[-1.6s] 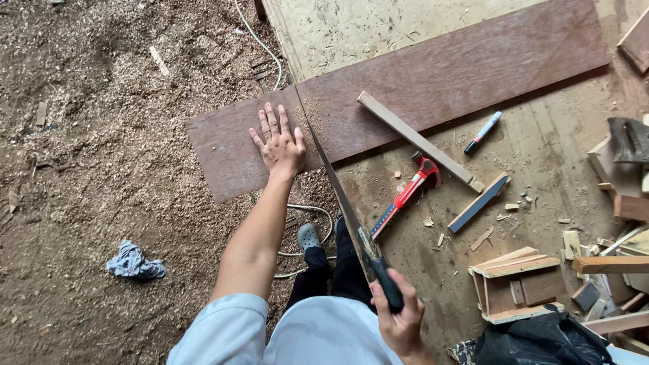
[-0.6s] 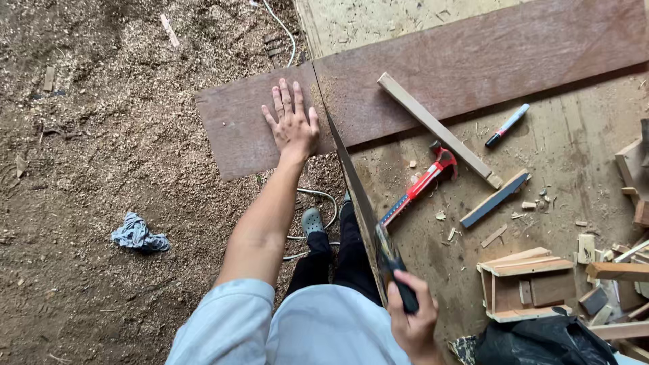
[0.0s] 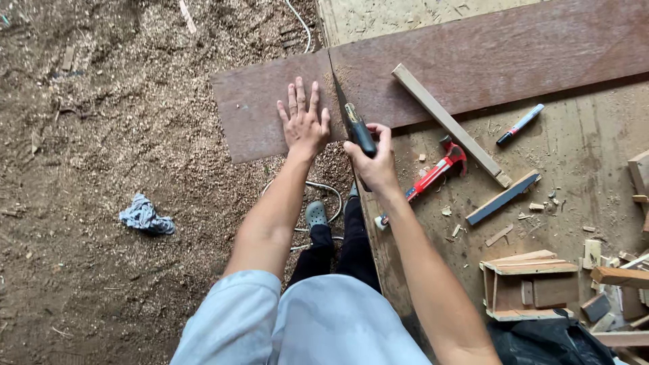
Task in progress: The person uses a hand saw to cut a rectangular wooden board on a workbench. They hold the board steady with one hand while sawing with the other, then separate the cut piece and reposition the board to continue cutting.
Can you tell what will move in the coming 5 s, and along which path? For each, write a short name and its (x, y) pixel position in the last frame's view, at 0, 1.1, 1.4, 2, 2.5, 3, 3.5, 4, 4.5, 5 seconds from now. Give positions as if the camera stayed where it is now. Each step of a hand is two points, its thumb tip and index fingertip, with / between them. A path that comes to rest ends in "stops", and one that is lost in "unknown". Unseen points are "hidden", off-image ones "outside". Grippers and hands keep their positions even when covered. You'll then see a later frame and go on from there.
hand saw with black handle: (350, 114) (368, 198) (359, 144) (370, 204) (354, 125) (366, 198) (355, 130) (365, 172) (361, 157) (360, 145)
right hand: (346, 143)/(364, 128) (385, 264)/(392, 230) (369, 187)/(374, 155) (390, 277)/(398, 243) (362, 165)/(366, 134) (389, 273)/(396, 236) (364, 173)/(366, 138) (380, 229)/(385, 194) (374, 213)/(378, 179) (371, 191)/(377, 162)

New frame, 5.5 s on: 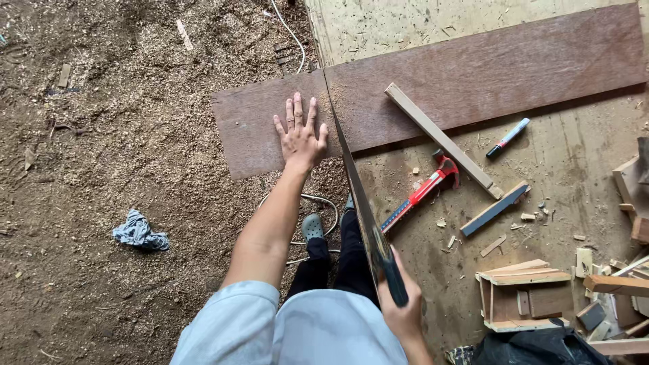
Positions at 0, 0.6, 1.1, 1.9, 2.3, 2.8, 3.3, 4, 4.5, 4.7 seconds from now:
hand saw with black handle: (363, 208) (350, 141) (360, 209) (377, 225) (340, 126) (369, 211) (348, 131) (348, 136) (369, 211) (363, 209)
right hand: (386, 277)/(391, 244) (360, 188)/(366, 160) (379, 284)/(388, 254) (402, 298)/(406, 259) (352, 173)/(352, 149) (398, 289)/(404, 252) (360, 175)/(360, 147) (356, 181)/(358, 154) (388, 279)/(394, 246) (381, 277)/(388, 246)

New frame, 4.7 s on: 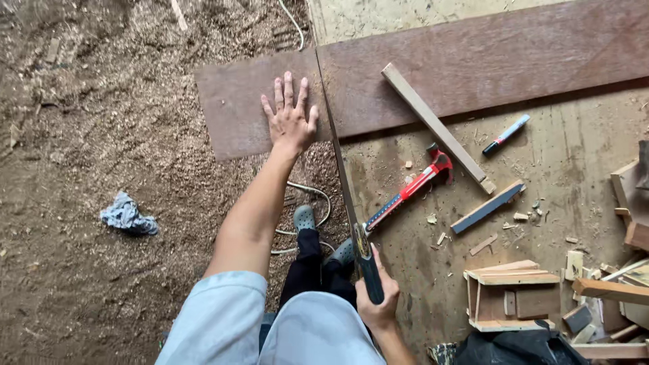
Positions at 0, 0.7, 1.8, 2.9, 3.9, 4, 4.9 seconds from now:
hand saw with black handle: (350, 203) (339, 137) (354, 190) (341, 131) (341, 141) (350, 172) (352, 169)
left hand: (314, 107)/(304, 78) (316, 110)/(304, 80) (317, 111)/(306, 82) (316, 108)/(305, 78) (316, 106)/(304, 74) (316, 109)/(303, 78) (293, 49)/(286, 67)
right hand: (364, 275)/(374, 242) (349, 184)/(355, 153) (366, 254)/(374, 219) (349, 176)/(351, 144) (353, 197)/(363, 165) (368, 239)/(376, 203) (365, 237)/(374, 201)

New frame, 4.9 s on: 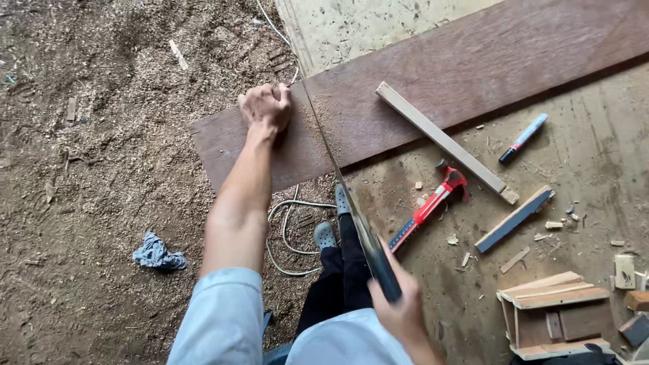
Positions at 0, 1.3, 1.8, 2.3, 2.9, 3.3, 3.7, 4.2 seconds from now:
hand saw with black handle: (353, 208) (342, 176) (336, 183) (354, 225) (360, 243) (329, 174) (363, 250) (333, 180)
left hand: (280, 86)/(276, 104) (280, 116)/(252, 95) (249, 171)/(229, 178) (251, 167)/(216, 172) (256, 167)/(212, 171) (256, 167)/(218, 176) (257, 166)/(212, 173) (260, 169)/(218, 178)
right hand: (376, 281)/(381, 241) (361, 227)/(364, 198) (352, 230)/(356, 196) (380, 287)/(384, 247) (394, 316)/(394, 270) (346, 215)/(349, 178) (398, 324)/(398, 278) (346, 222)/(352, 190)

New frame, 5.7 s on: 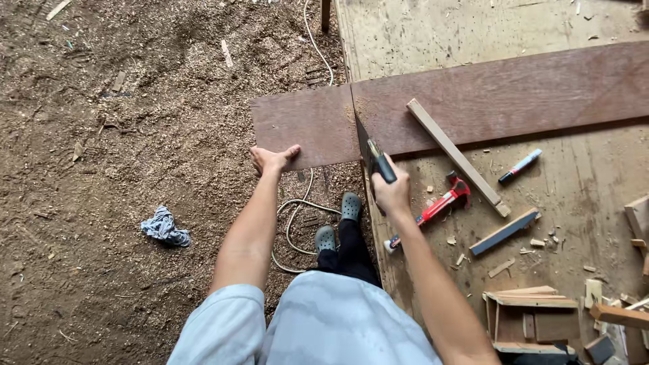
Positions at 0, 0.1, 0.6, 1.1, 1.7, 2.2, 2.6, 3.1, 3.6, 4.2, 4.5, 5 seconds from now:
hand saw with black handle: (368, 145) (371, 166) (372, 157) (386, 221) (370, 160) (368, 151) (379, 207) (364, 138) (393, 209) (373, 146) (385, 159) (367, 139)
right hand: (378, 179)/(376, 158) (381, 208)/(384, 180) (382, 194)/(385, 169) (407, 284)/(411, 252) (379, 203)/(386, 177) (379, 183)/(380, 158) (396, 267)/(402, 239) (370, 172)/(374, 151) (412, 264)/(417, 233) (380, 162)/(390, 145) (405, 164)/(416, 148) (373, 157)/(380, 146)

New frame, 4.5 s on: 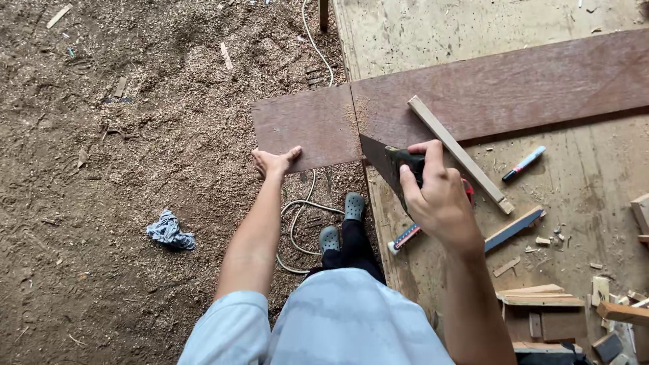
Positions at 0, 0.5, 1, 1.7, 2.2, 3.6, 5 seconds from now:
hand saw with black handle: (386, 162) (368, 141) (382, 163) (384, 166) (385, 175) (388, 184) (370, 138)
right hand: (407, 167)/(417, 150) (375, 159)/(381, 148) (397, 173)/(405, 159) (400, 180)/(409, 165) (400, 199)/(408, 186) (398, 212)/(408, 198) (373, 144)/(381, 132)

